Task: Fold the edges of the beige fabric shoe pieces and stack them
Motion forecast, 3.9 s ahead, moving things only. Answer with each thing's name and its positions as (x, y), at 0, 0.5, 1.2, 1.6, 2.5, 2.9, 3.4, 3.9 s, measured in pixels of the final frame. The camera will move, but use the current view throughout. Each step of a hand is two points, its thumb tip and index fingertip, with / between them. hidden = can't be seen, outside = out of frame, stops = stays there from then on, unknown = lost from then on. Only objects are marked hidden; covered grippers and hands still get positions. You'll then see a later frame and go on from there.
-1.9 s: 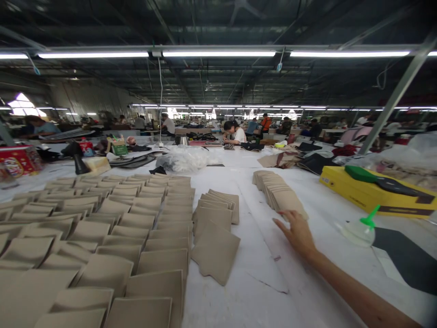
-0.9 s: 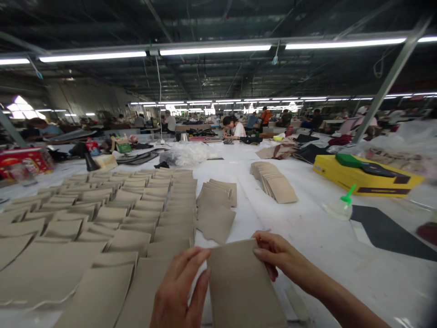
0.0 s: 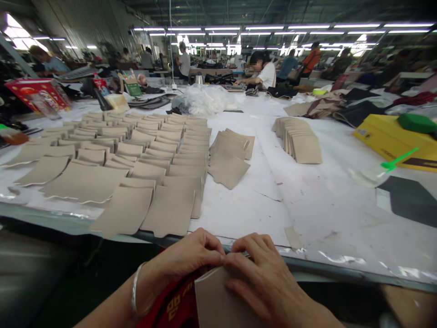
beige fabric shoe piece: (224, 302) (223, 309) (221, 323) (222, 321) (233, 300) (235, 321) outside outside
left hand: (226, 264)/(224, 271) (223, 267)/(222, 274) (216, 278)/(219, 285) (217, 274)/(219, 281) (224, 261)/(233, 250) (225, 298)/(231, 281) (218, 294)/(223, 306) (221, 295)/(230, 310)
right hand: (235, 281)/(226, 272) (231, 275)/(230, 277) (223, 275)/(229, 281) (227, 274)/(230, 280) (249, 267)/(253, 281) (242, 284)/(237, 292) (240, 289)/(241, 299) (241, 290)/(248, 302)

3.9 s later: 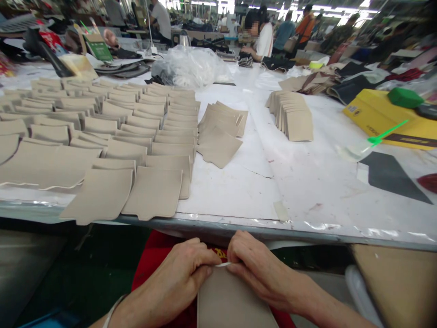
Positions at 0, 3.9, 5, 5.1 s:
beige fabric shoe piece: (231, 301) (307, 125) (302, 132) (302, 132)
beige fabric shoe piece: (221, 149) (221, 149) (237, 179) (229, 219)
right hand: (231, 261)/(238, 271) (307, 131)/(312, 123) (254, 160)/(253, 165) (248, 201)/(246, 203)

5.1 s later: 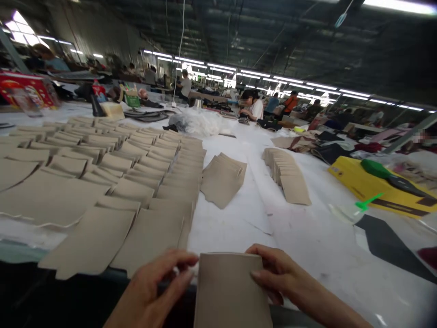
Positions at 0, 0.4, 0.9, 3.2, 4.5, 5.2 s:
beige fabric shoe piece: (231, 293) outside outside outside outside outside
right hand: (251, 270)/(247, 270) outside outside unknown

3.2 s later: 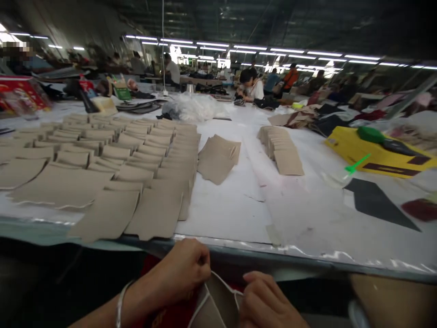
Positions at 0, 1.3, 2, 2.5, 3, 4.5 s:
beige fabric shoe piece: (218, 308) (212, 305) outside outside (219, 327) (223, 323)
left hand: (201, 269)/(202, 277) (205, 295)/(207, 286) (204, 294)/(206, 314) (204, 295)/(205, 312) (211, 294)/(216, 314) (221, 293)/(225, 307)

